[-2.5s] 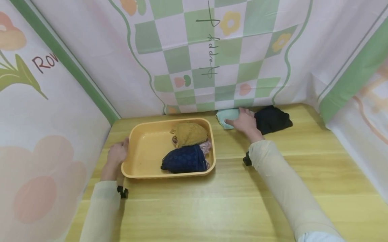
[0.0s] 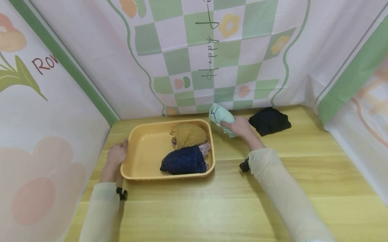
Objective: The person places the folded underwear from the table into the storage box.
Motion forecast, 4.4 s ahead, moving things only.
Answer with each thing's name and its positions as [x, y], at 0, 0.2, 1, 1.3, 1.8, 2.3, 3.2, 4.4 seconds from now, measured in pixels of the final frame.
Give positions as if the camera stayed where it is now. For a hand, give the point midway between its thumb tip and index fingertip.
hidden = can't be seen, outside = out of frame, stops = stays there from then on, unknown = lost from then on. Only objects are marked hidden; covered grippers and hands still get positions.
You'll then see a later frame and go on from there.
mint green folded underwear: [222, 118] [223, 118] [221, 117] [218, 118] [210, 122] [201, 125] [172, 136] [145, 150]
right hand: [233, 124] [232, 124] [230, 125] [228, 127] [220, 131] [211, 133] [187, 144] [165, 155]

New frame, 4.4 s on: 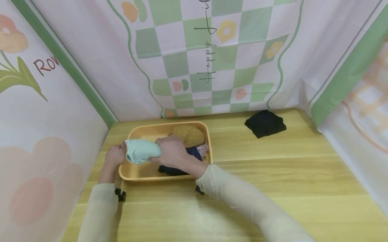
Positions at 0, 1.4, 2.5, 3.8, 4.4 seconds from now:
mint green folded underwear: [144, 151] [142, 164] [146, 163] stops
right hand: [163, 156] [155, 157] [174, 143] [205, 128] [223, 124]

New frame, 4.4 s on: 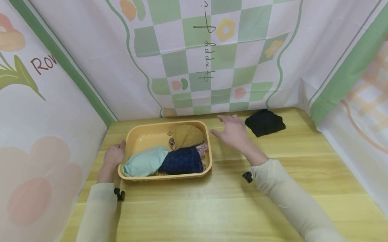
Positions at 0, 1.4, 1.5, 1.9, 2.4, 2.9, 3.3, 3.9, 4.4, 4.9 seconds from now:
black folded underwear: [265, 123] [265, 123] [265, 123] [263, 122] [262, 122] [261, 122] [261, 122] [258, 122] [256, 123] [254, 121]
right hand: [222, 123] [266, 120] [268, 120] [270, 119] [271, 119] [273, 120] [272, 122] [271, 124] [271, 126] [267, 127]

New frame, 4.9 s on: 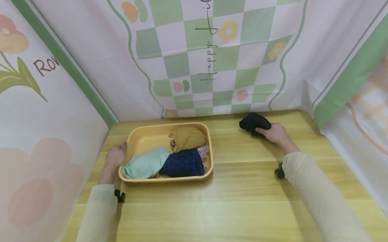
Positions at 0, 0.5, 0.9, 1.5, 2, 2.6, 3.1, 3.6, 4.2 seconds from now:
black folded underwear: [256, 124] [252, 123] [247, 121] [241, 119] [234, 118] [226, 119] [218, 119] [210, 119] [200, 120]
right hand: [269, 129] [264, 128] [257, 128] [251, 126] [244, 122] [235, 125] [228, 124] [219, 124] [209, 125]

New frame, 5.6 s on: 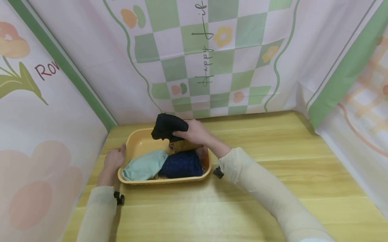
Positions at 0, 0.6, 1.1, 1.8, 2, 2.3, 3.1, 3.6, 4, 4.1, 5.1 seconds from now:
black folded underwear: [170, 127] [159, 127] [152, 131] [143, 135] [142, 141] [156, 152] stops
left hand: [131, 146] [130, 146] [130, 146] [131, 146] [131, 146] [131, 146] [131, 146] [131, 143] [128, 138] [128, 137] [157, 146]
right hand: [182, 131] [177, 132] [172, 134] [165, 137] [164, 135] [164, 136] [168, 135] [171, 139] [172, 139] [172, 139] [191, 141]

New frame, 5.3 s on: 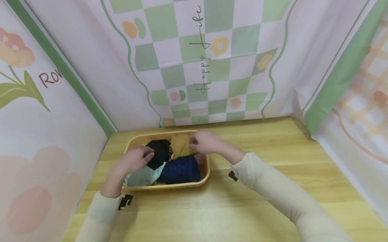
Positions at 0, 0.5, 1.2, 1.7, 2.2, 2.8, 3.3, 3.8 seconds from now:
left hand: [162, 153] [173, 155] [177, 146] [171, 132] [170, 126] [171, 122] [171, 123] [170, 126]
right hand: [197, 146] [218, 146] [249, 136] [253, 125] [246, 116] [244, 113] stops

